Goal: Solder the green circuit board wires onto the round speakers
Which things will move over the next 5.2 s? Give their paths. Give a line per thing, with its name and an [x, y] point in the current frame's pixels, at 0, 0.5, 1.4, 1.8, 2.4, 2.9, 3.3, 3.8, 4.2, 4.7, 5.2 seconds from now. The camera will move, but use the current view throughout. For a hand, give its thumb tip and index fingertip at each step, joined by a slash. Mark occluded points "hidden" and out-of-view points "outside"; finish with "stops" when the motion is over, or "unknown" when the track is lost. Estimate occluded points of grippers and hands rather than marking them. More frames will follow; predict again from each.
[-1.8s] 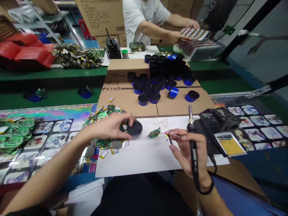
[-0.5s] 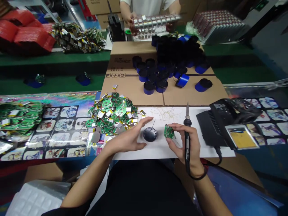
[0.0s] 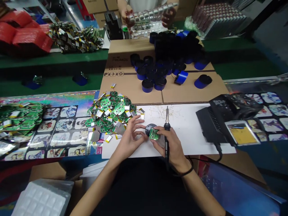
black soldering iron: [167, 139] [164, 140] [167, 134] [169, 131] [165, 133] [188, 135] [188, 142] [181, 143] [181, 142] [182, 140] [190, 140]
green circuit board with battery: [154, 134] [151, 133] [150, 130] stops
left hand: [149, 135]/[142, 117] [144, 128]/[142, 119] [149, 129]/[150, 127] [150, 130]/[149, 129] [149, 129]/[148, 132] stops
right hand: [154, 139]/[156, 132] [152, 138]/[152, 132] [153, 131]/[153, 127] [153, 129]/[157, 125] [152, 131]/[153, 128] [182, 133]/[181, 122] [174, 138]/[173, 136] [169, 141]/[169, 137] [169, 139]/[170, 137] [169, 137]/[170, 136] [179, 135]/[181, 133]

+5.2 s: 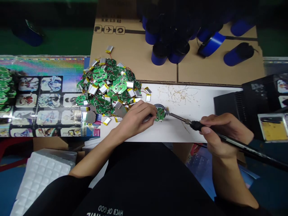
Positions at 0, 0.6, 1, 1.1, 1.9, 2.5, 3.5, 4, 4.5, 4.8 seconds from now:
black soldering iron: [215, 134] [192, 125] [177, 122] [178, 122] [175, 122] [180, 123] [202, 155] [193, 152] stops
right hand: [198, 125]/[202, 123] [179, 118]/[177, 109] [160, 118]/[160, 114] [161, 118]/[162, 114] [161, 119]/[162, 113] [162, 121]/[165, 114] [186, 146]/[190, 141] [179, 144]/[180, 140] stops

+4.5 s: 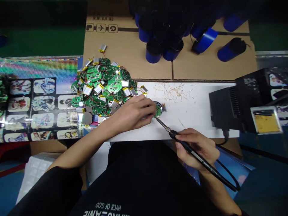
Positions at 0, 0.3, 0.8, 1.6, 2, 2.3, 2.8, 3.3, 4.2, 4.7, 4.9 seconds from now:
black soldering iron: [189, 148] [189, 148] [207, 147] [175, 116] [150, 101] [162, 108] [212, 120] [246, 125] [194, 124] [184, 127] [177, 128]
round blue and black speaker: [157, 109] [157, 109] [157, 109] [141, 106] [44, 24] [8, 12] stops
green circuit board with battery: [158, 111] [157, 111] [158, 111] [141, 105] outside outside hidden hidden hidden hidden hidden
round blue and black speaker: [153, 53] [153, 53] [153, 53] [153, 53] [153, 53] [153, 53] [150, 73] [150, 112] [153, 122] [150, 115] [151, 117]
green circuit board with battery: hidden hidden hidden hidden hidden [140, 93] [166, 103] [168, 121] [172, 117] [166, 118] [160, 119]
left hand: [154, 115]/[154, 117] [154, 116]/[154, 116] [154, 115]/[153, 117] [137, 115]/[131, 111] [58, 22]/[47, 33] [100, 26]/[93, 19] [151, 82]/[147, 77] [167, 116]/[169, 98] [143, 116]/[156, 114] [153, 121]/[154, 113] [151, 116]/[150, 116]
right hand: [175, 141]/[176, 137] [176, 141]/[175, 137] [194, 141]/[199, 137] [162, 111]/[163, 105] [144, 99]/[141, 93] [150, 105]/[152, 99] [177, 113]/[205, 109] [193, 121]/[234, 114] [167, 124]/[183, 114] [162, 126]/[174, 118] [157, 126]/[166, 118]

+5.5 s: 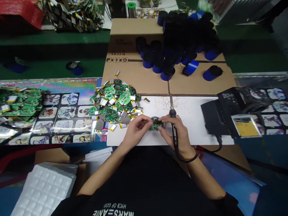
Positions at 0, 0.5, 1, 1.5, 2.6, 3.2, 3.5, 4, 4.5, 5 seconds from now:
black soldering iron: [174, 128] [175, 124] [174, 126] [196, 127] [188, 137] [189, 137] [204, 138] [175, 135] [181, 135] [185, 158]
left hand: [154, 122]/[152, 123] [155, 123]/[154, 124] [154, 122]/[153, 125] [152, 126]/[152, 129] [151, 126]/[152, 129] [151, 126]/[152, 128] [151, 126]/[152, 128] [152, 126]/[153, 127] stops
right hand: [158, 128]/[161, 122] [156, 122]/[164, 118] [156, 124]/[163, 120] [194, 123]/[190, 114] [174, 134]/[175, 132] [175, 134]/[176, 132] [194, 131]/[197, 127] [160, 134]/[164, 128] [168, 131]/[168, 123] [175, 152]/[175, 144]

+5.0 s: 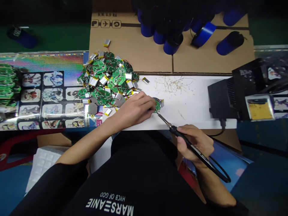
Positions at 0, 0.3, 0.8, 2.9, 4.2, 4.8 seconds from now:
black soldering iron: [187, 142] [185, 141] [184, 142] [159, 106] [202, 93] [221, 89]
round blue and black speaker: [156, 104] [156, 104] [156, 104] hidden outside outside
round blue and black speaker: [160, 36] [160, 36] [160, 36] [160, 36] [141, 92] [157, 98]
green circuit board with battery: hidden hidden hidden hidden [172, 88] [163, 83]
right hand: [176, 137]/[177, 129] [174, 135]/[173, 128] [173, 137]/[170, 130] [147, 105]/[151, 98] [182, 85]/[196, 79] [195, 76]/[219, 73]

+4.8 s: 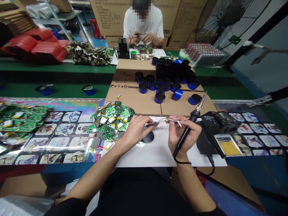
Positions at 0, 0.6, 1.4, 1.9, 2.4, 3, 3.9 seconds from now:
black soldering iron: [186, 131] [184, 133] [183, 134] [186, 137] [185, 138] [167, 147] [161, 146]
green circuit board with battery: [154, 124] [152, 128] [166, 128] [172, 129] [169, 131] [155, 140] [148, 138]
left hand: [154, 127]/[152, 124] [151, 122]/[154, 120] unknown
right hand: [171, 122]/[182, 123] [167, 126]/[175, 126] [162, 135]/[175, 127] [170, 135]/[180, 129] [166, 137]/[178, 130] [156, 147]/[157, 139] [153, 145]/[149, 141]

